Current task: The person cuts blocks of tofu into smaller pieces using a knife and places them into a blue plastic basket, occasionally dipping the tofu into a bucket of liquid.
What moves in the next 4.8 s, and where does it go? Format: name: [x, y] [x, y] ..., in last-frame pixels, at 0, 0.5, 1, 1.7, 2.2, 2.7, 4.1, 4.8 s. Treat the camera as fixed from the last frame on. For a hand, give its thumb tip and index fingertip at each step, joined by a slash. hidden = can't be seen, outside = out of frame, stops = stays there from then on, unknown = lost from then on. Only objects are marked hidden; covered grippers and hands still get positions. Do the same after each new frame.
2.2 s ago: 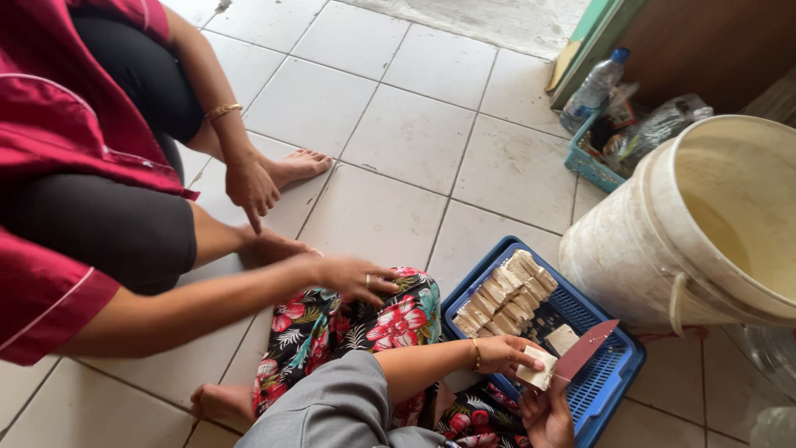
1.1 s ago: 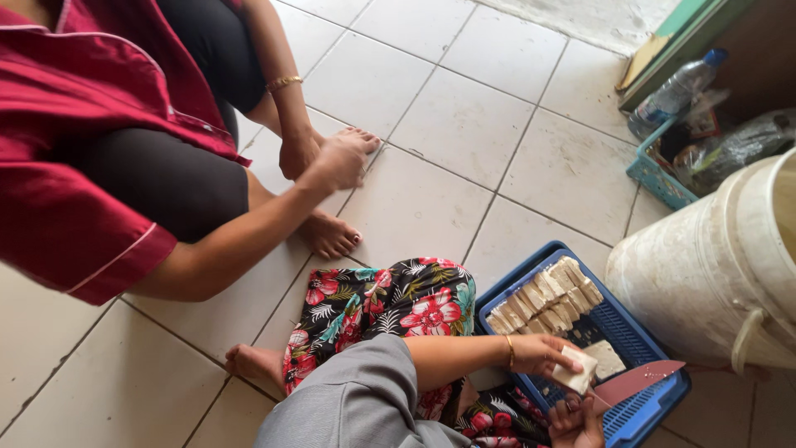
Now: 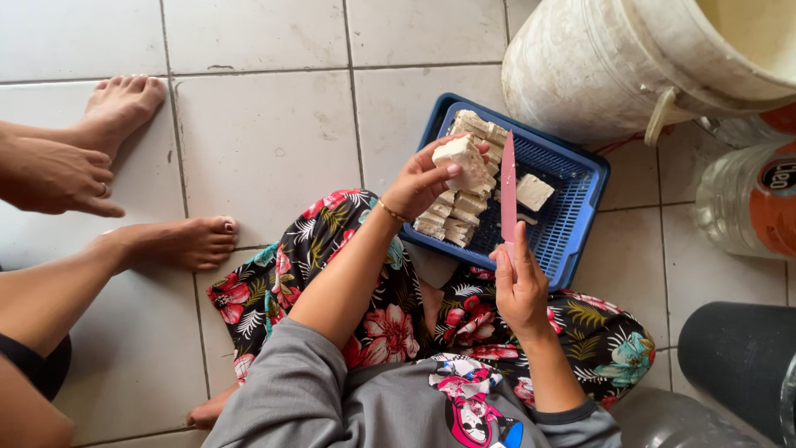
pink knife: [509, 202] [490, 212] [489, 210] [484, 206] [483, 200] [477, 189] stops
white tofu block: [463, 163] [458, 154] stops
right hand: [501, 255]/[521, 224] [489, 259]/[497, 222] [489, 262]/[497, 224] [488, 259]/[494, 221] [486, 254]/[493, 216] [480, 239]/[488, 202] [481, 251]/[488, 215] [480, 250]/[487, 212]

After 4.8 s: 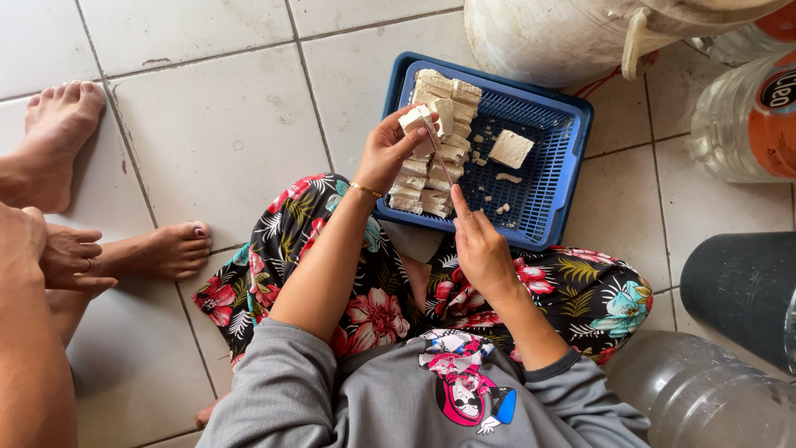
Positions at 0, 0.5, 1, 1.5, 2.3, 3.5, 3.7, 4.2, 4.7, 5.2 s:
pink knife: [443, 164] [448, 155] [438, 161] [438, 161] [451, 156] [431, 156] [432, 160] [429, 184] [449, 161] [441, 161]
white tofu block: [418, 127] [394, 116] [411, 122] [414, 123] [399, 125] [410, 121] [414, 122] [410, 133] [418, 129] [423, 126]
left hand: [422, 130]/[425, 106] [403, 118]/[401, 102] [414, 122]/[416, 97] [415, 124]/[419, 98] [401, 121]/[402, 100] [411, 122]/[414, 93] [414, 124]/[420, 95] [416, 138]/[419, 109] [410, 126]/[414, 104] [410, 121]/[422, 102]
right hand: [455, 225]/[456, 186] [461, 201]/[465, 163] [451, 224]/[454, 186] [451, 223]/[454, 185] [462, 202]/[467, 164] [444, 217]/[446, 179] [443, 216]/[445, 178] [444, 229]/[446, 190] [456, 218]/[463, 179] [451, 220]/[456, 178]

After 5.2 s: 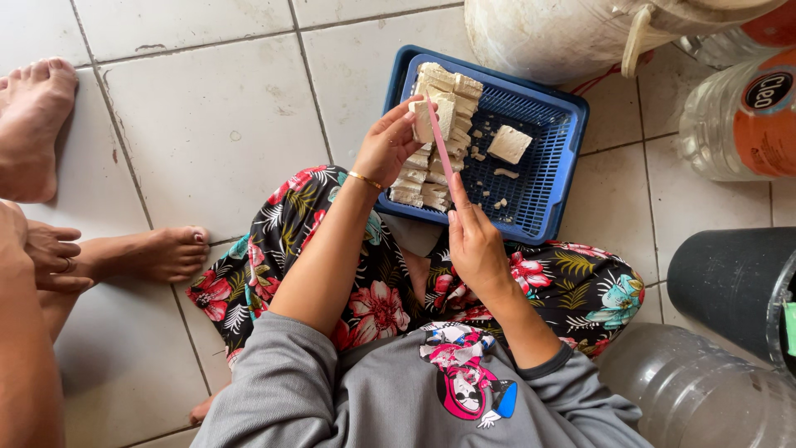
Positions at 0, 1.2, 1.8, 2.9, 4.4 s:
pink knife: [443, 154] [438, 152] [438, 152] [536, 155] [479, 160]
left hand: [410, 115]/[421, 97] [419, 117]/[419, 86] [417, 116]/[418, 86] [418, 145]/[427, 110] [416, 97]/[419, 85]
right hand: [451, 214]/[457, 172] [446, 217]/[453, 177] [446, 218]/[453, 177] [518, 221]/[545, 187] [481, 218]/[496, 181]

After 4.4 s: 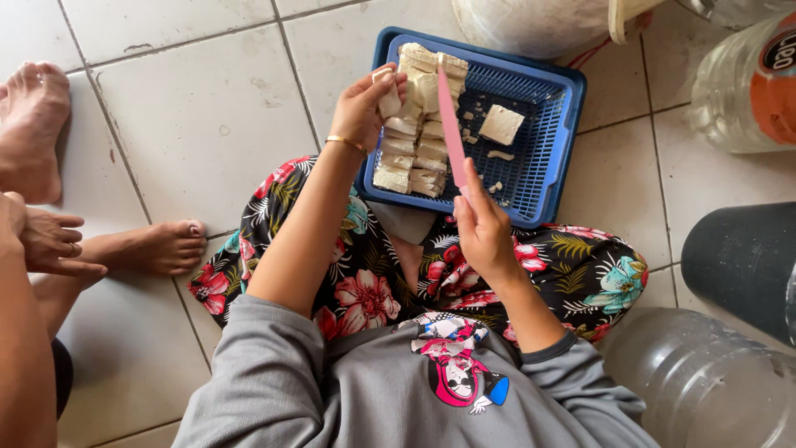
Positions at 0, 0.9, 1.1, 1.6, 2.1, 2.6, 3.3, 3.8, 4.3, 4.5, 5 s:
pink knife: [453, 139] [408, 129] [408, 132] [409, 142] [485, 138] [490, 147] [460, 139] [416, 127] [413, 128] [405, 130] [421, 136]
left hand: [392, 78]/[396, 65] [389, 95]/[399, 66] [384, 94]/[398, 64] [380, 102]/[402, 65] [398, 135]/[416, 105] [406, 98]/[391, 81] [385, 76]/[391, 63] [392, 88]/[395, 71] [388, 89]/[392, 72] [384, 92]/[392, 70] [379, 88]/[398, 55]
right hand: [459, 200]/[470, 161] [428, 197]/[424, 151] [428, 199]/[426, 155] [429, 200]/[430, 155] [483, 207]/[503, 166] [489, 208]/[506, 171] [465, 200]/[478, 159] [432, 191]/[432, 146] [432, 193]/[429, 148] [429, 199]/[424, 154] [435, 202]/[442, 155]

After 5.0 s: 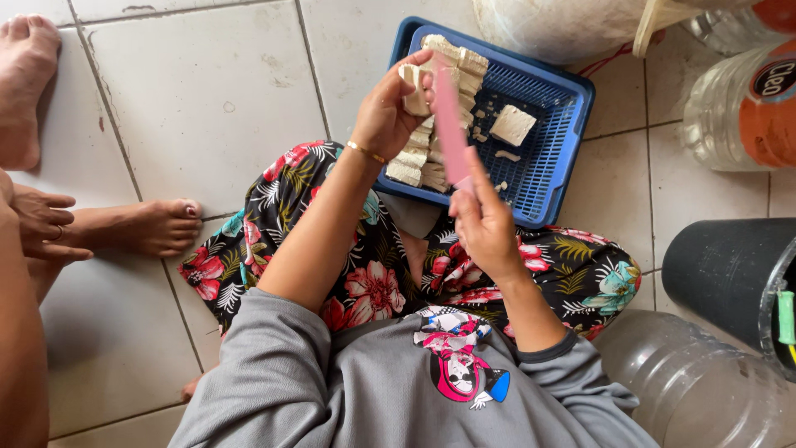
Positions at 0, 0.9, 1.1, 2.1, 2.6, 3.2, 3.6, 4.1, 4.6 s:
pink knife: [450, 132] [525, 148] [525, 146] [450, 123] [443, 126] [503, 116] [537, 146] [560, 147] [563, 152]
left hand: [409, 80]/[430, 49] [452, 96]/[465, 85] [456, 88]/[454, 87] [434, 84]/[438, 63] [423, 80]/[434, 61] [414, 74]/[430, 49] [414, 133]/[445, 111] [451, 72]/[452, 67] [421, 108]/[430, 105]
right hand: [457, 199]/[469, 153] [515, 208]/[537, 173] [512, 207]/[537, 172] [459, 194]/[464, 151] [457, 195]/[460, 150] [492, 193]/[516, 150] [524, 209]/[550, 173] [540, 207]/[568, 174] [544, 208]/[570, 176]

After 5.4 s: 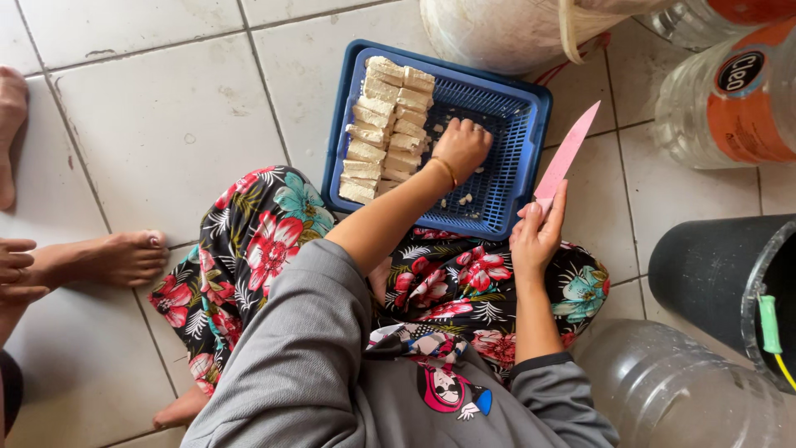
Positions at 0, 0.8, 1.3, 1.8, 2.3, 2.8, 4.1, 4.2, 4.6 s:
pink knife: [561, 162] [394, 131] [391, 125] [400, 134] [379, 126] [386, 132] [389, 130] [377, 127] [361, 132]
white tofu block: hidden [368, 87] [367, 86] [357, 88] [357, 88] [348, 93] stops
left hand: [477, 147]/[477, 140] [377, 92]/[372, 71] [376, 90]/[372, 70] [364, 87]/[364, 74] [365, 88]/[366, 70] [343, 86]/[351, 72] [339, 84]/[348, 66] [340, 84]/[349, 64] [344, 83]/[355, 64]
right hand: [532, 207]/[564, 183] [409, 200]/[409, 154] [406, 194]/[405, 150] [412, 180]/[416, 139] [397, 188]/[395, 145] [402, 180]/[405, 138] [399, 180]/[402, 137] [394, 185]/[395, 140] [383, 192]/[379, 147]

